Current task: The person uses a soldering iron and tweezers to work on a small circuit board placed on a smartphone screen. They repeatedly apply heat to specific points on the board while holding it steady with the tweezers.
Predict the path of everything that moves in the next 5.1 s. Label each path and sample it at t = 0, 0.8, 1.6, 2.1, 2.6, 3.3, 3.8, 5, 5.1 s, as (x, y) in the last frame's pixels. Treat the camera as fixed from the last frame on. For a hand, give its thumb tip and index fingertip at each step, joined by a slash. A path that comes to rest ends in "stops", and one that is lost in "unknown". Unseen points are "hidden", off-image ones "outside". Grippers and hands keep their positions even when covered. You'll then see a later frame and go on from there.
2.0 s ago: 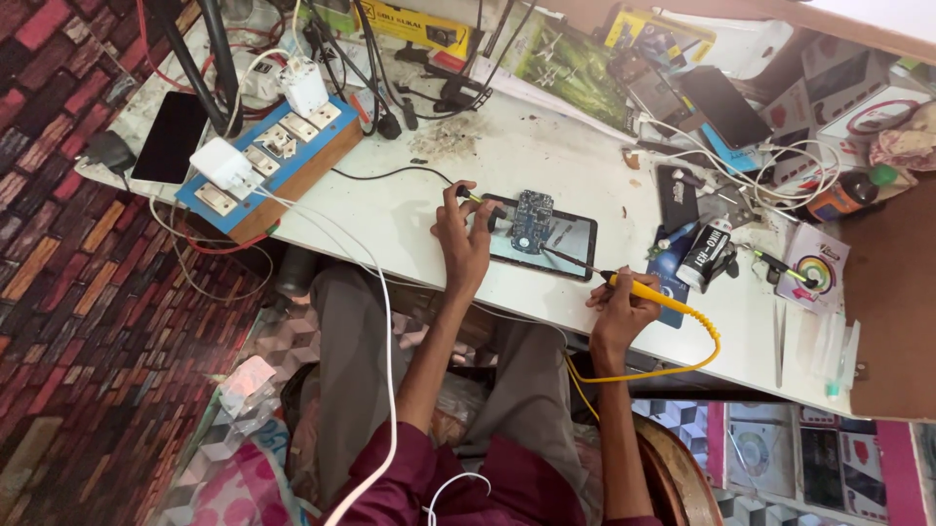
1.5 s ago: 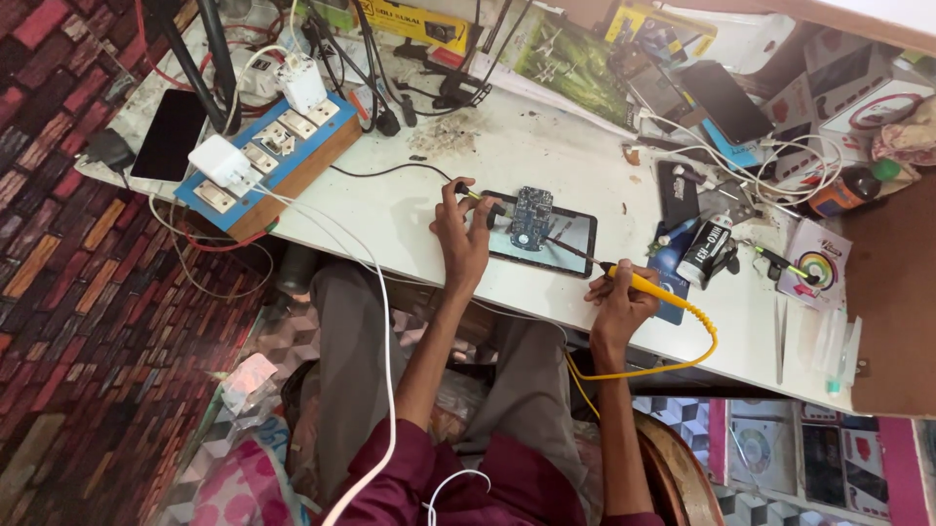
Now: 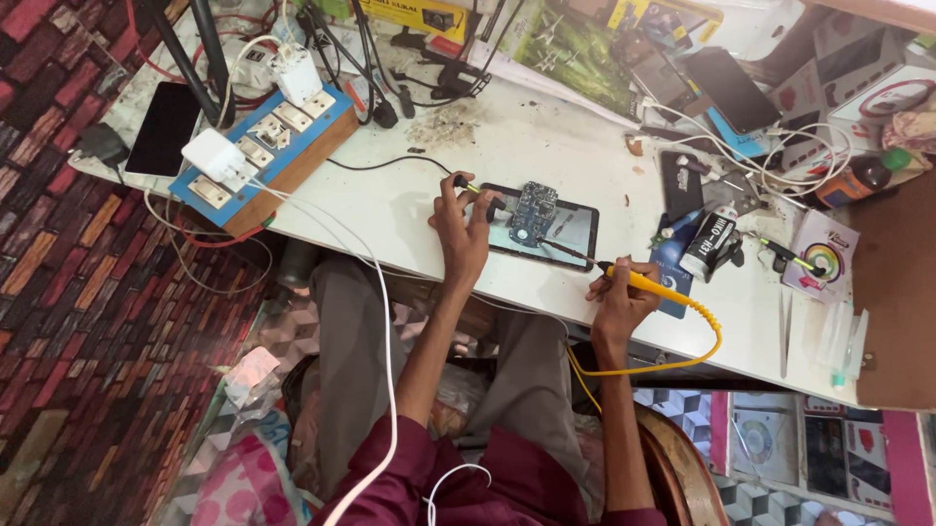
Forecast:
thin green and black hand tool: (474, 188) (487, 195) (498, 197) stops
left hand: (488, 192)/(473, 176) (503, 193)/(492, 182) (509, 197)/(497, 190) (509, 198)/(497, 191) (510, 201)/(498, 193) (507, 194)/(496, 187) (503, 201)/(495, 189) stops
right hand: (623, 260)/(622, 272) (626, 258)/(624, 271) (630, 259)/(626, 269) (634, 261)/(630, 271) (637, 259)/(632, 270) (632, 258)/(631, 267) (630, 259)/(627, 267) (642, 261)/(633, 271) (640, 261)/(631, 270)

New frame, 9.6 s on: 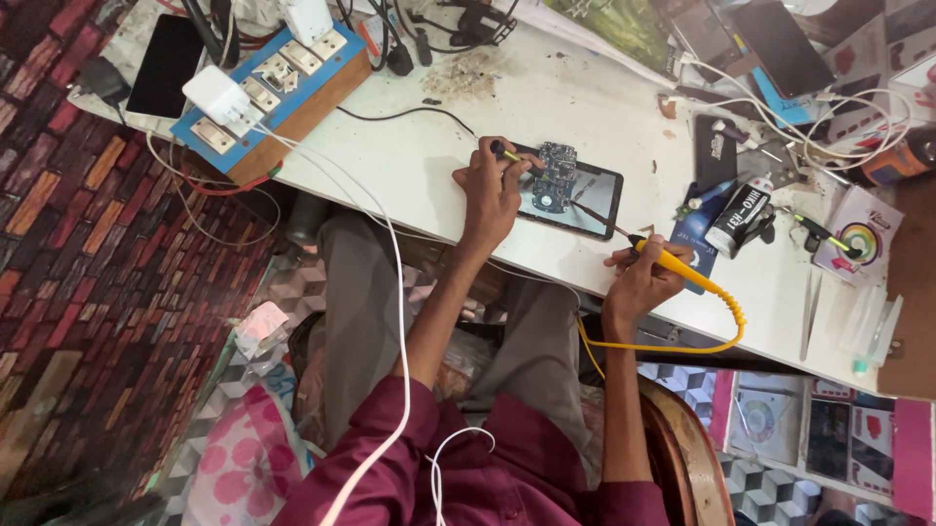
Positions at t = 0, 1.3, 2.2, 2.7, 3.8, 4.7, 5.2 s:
right hand: (659, 235)/(654, 249) (651, 236)/(649, 245) (654, 241)/(638, 243) (640, 241)/(629, 247) (644, 236)/(634, 244) (659, 240)/(645, 249) (656, 238)/(643, 245)

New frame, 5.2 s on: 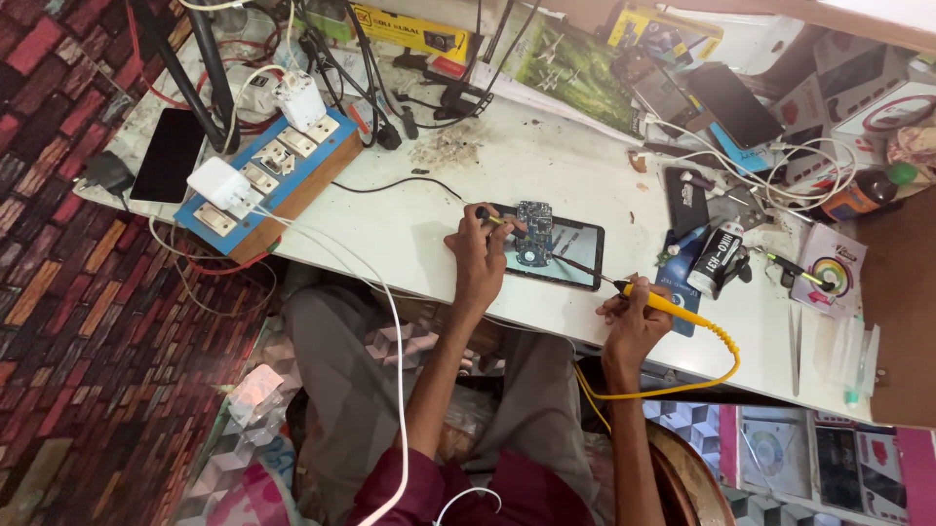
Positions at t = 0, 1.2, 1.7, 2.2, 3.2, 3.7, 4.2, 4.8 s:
yellow soldering iron: (649, 298) (645, 298) (639, 296) (638, 297) (657, 297) (666, 283) (651, 282) (640, 280)
right hand: (643, 279)/(631, 286) (637, 280)/(627, 286) (632, 278)/(622, 288) (628, 278)/(619, 286) (647, 286)/(647, 277) (668, 267)/(659, 272) (637, 268)/(638, 263) (629, 261)/(623, 276)

